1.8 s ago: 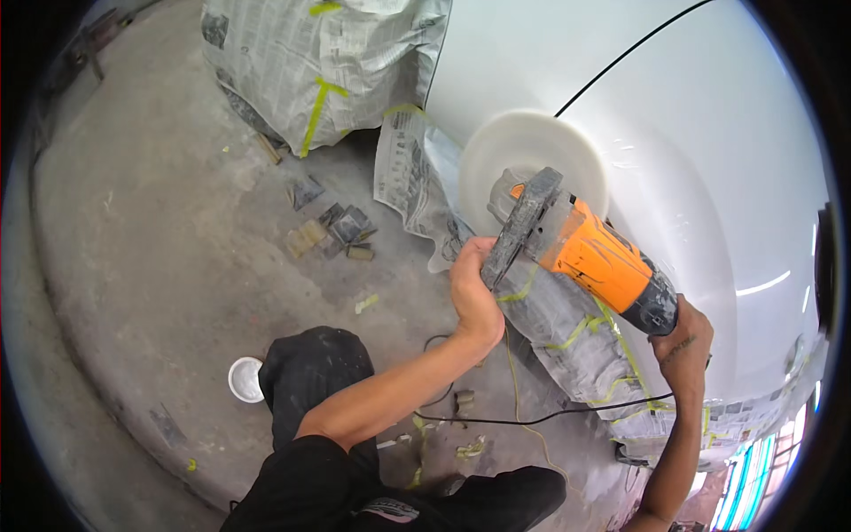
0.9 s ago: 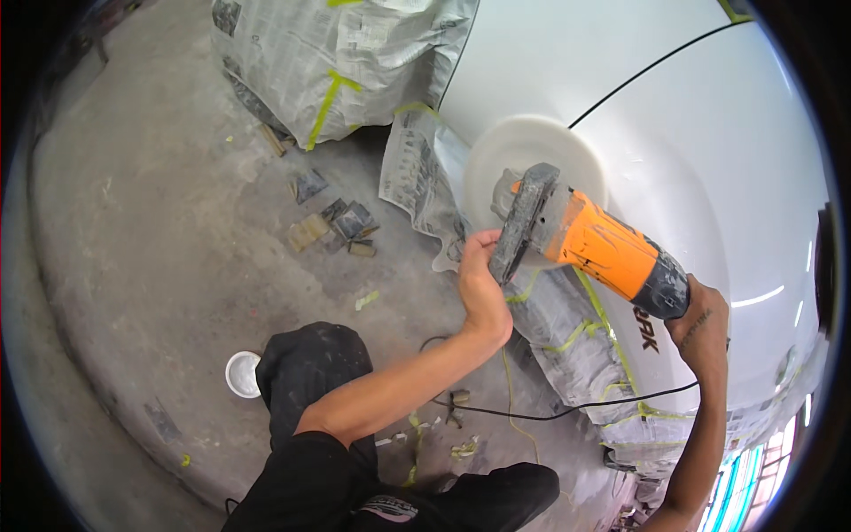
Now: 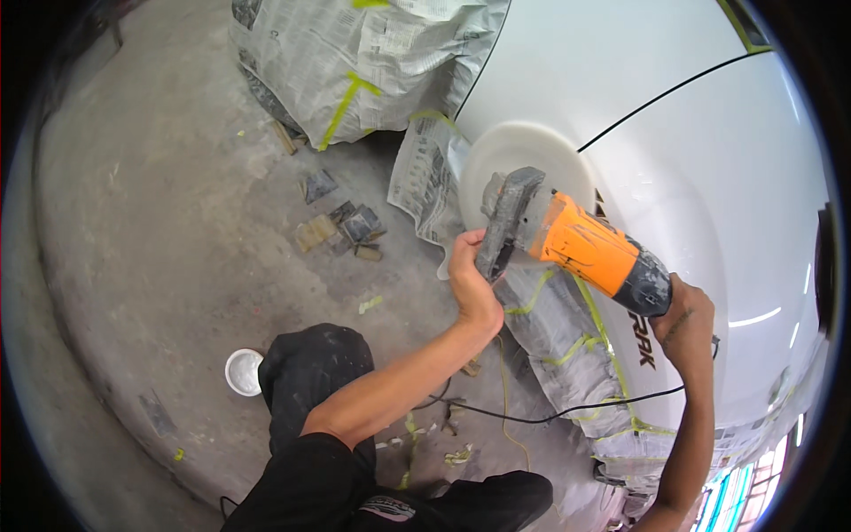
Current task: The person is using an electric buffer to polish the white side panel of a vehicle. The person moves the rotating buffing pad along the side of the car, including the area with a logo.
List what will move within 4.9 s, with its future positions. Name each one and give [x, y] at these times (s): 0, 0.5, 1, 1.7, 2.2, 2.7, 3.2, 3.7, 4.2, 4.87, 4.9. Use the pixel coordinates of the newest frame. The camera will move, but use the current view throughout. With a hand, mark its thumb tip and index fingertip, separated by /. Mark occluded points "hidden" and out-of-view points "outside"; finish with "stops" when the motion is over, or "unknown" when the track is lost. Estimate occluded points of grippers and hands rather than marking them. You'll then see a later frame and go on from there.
orange electric buffer with white pad: [569, 234] [549, 188] [601, 253] [591, 244] [517, 195] [570, 226] [577, 254] [524, 195] [517, 243] [508, 263] [514, 274]
left hand: [470, 236]/[485, 232] [432, 184]/[454, 175] [503, 263]/[522, 252] [484, 245]/[500, 238] [410, 204]/[432, 200] [468, 230]/[480, 220] [478, 246]/[496, 241] [404, 186]/[423, 182] [431, 240]/[442, 232] [457, 237]/[464, 255] [461, 242]/[468, 261]
right hand: [655, 311]/[668, 297] [625, 285]/[639, 270] [663, 331]/[679, 320] [667, 325]/[682, 310] [614, 281]/[626, 266] [641, 308]/[653, 298] [630, 335]/[643, 322] [585, 291]/[601, 276] [564, 328]/[579, 316] [510, 335]/[525, 331] [507, 337]/[522, 331]

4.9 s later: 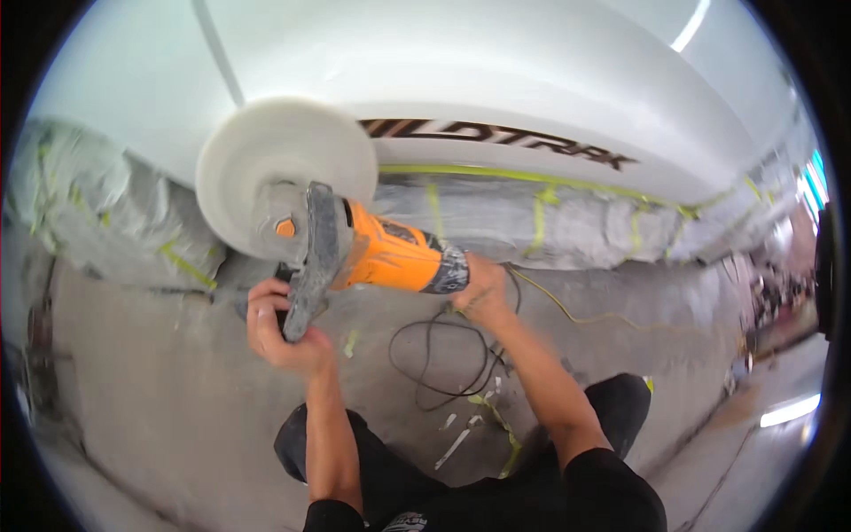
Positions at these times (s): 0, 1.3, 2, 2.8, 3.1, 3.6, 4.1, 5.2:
orange electric buffer with white pad: [370, 249] [619, 250] [654, 230] [673, 248] [675, 247] [679, 244] [678, 245] [658, 263]
left hand: [257, 310]/[287, 308] [664, 282]/[665, 266] [687, 291]/[690, 276] [684, 294]/[688, 283] [677, 289]/[680, 279] [684, 286]/[688, 277] [683, 288]/[686, 279] [697, 277]/[702, 263]
right hand: [451, 282]/[460, 264] [523, 287]/[527, 279] [572, 284]/[571, 278] [630, 274]/[630, 263] [653, 282]/[645, 278] [645, 275]/[635, 268] [644, 276]/[634, 269] [603, 281]/[599, 290]

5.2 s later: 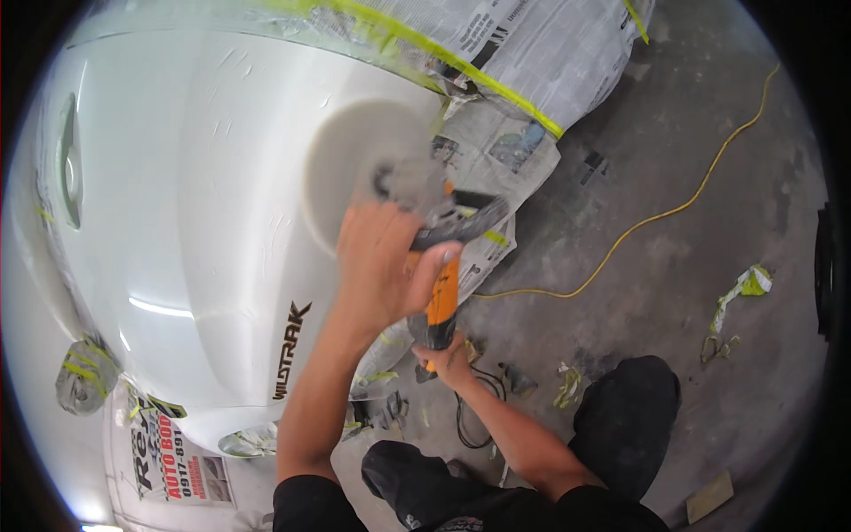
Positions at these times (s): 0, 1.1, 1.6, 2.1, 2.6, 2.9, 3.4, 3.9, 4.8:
orange electric buffer with white pad: [441, 266] [440, 235] [419, 258] [426, 292] [381, 355] [415, 268] [374, 343] [358, 331] [370, 341]
left hand: [454, 250]/[421, 235] [363, 218]/[366, 229] [320, 264]/[333, 271] [364, 295]/[354, 313] [316, 391]/[323, 390] [351, 363]/[312, 359] [393, 372]/[360, 349] [381, 361]/[349, 334] [381, 406]/[361, 407]
right hand: [415, 347]/[426, 352] [440, 312]/[448, 302] [429, 320]/[435, 305] [433, 341]/[449, 330] [408, 375]/[409, 360] [414, 337]/[422, 328] [397, 385]/[401, 375] [345, 352]/[359, 315] [346, 365]/[360, 339]

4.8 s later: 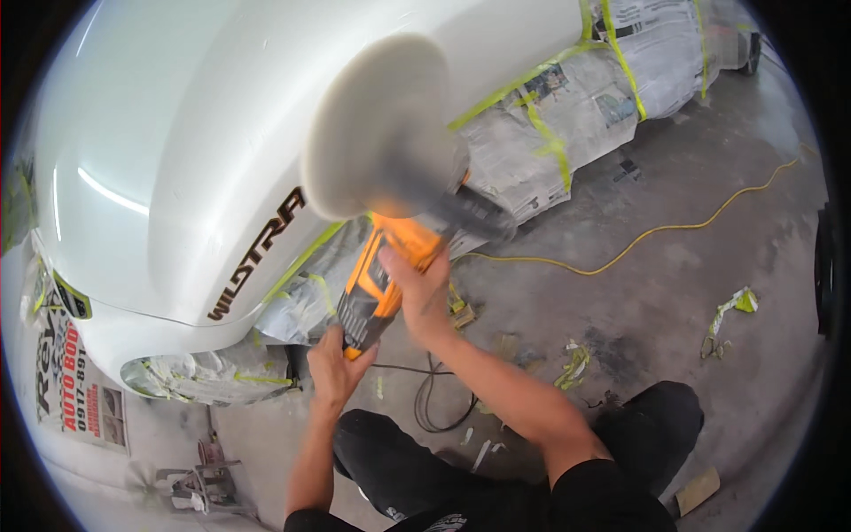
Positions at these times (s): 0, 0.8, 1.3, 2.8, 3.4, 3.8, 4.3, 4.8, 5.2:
orange electric buffer with white pad: [403, 242] [367, 281] [477, 186] [340, 313] [347, 299] [284, 355] [302, 340] [264, 371] [255, 382]
left hand: [374, 344]/[345, 341] [323, 401]/[295, 382] [402, 323]/[369, 295] [308, 418]/[282, 401] [311, 396]/[285, 374] [266, 434]/[246, 422] [283, 418]/[258, 400] [252, 438]/[233, 425] [245, 450]/[226, 437]
right hand: [378, 256]/[401, 229] [369, 293]/[355, 279] [482, 194]/[462, 180] [334, 325]/[325, 310] [357, 298]/[331, 295] [283, 359]/[269, 360] [308, 335]/[293, 329] [264, 371]/[252, 370] [253, 383]/[243, 386]

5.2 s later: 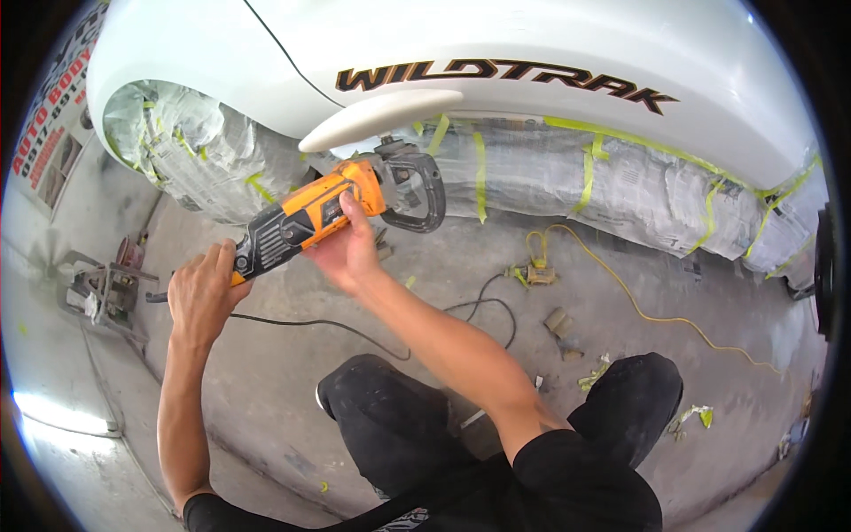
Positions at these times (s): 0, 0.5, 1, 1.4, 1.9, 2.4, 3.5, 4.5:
orange electric buffer with white pad: [343, 193] [425, 183] [352, 191] [478, 184] [364, 192] [382, 190] [431, 196] [376, 206]
left hand: [242, 281]/[228, 247] [301, 258]/[294, 213] [249, 279]/[235, 241] [339, 261]/[337, 212] [263, 279]/[250, 243] [286, 275]/[272, 244] [354, 287]/[333, 259] [302, 288]/[285, 259]
right hand: [349, 193]/[312, 188] [442, 184]/[394, 165] [362, 188]/[323, 182] [492, 186]/[447, 164] [369, 189]/[336, 184] [375, 193]/[363, 186] [418, 206]/[427, 193] [366, 214]/[362, 203]

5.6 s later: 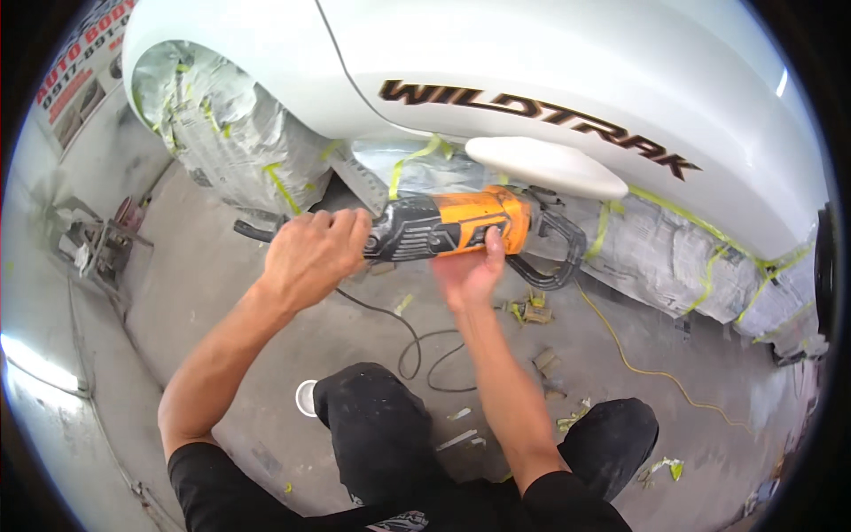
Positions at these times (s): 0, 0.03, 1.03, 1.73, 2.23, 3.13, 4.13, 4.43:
orange electric buffer with white pad: [488, 219] [472, 215] [359, 202] [589, 239] [686, 257] [710, 253] [711, 244] [681, 226]
left hand: [357, 268]/[359, 218] [342, 267]/[343, 218] [247, 261]/[244, 222] [476, 277]/[490, 230] [627, 277]/[634, 241] [666, 270]/[666, 235] [661, 270]/[655, 241] [636, 279]/[621, 259]
right hand: [496, 230]/[474, 200] [481, 227]/[459, 198] [360, 211]/[334, 193] [586, 247]/[570, 229] [695, 259]/[675, 247] [724, 253]/[704, 243] [726, 241]/[714, 236] [698, 225]/[679, 231]

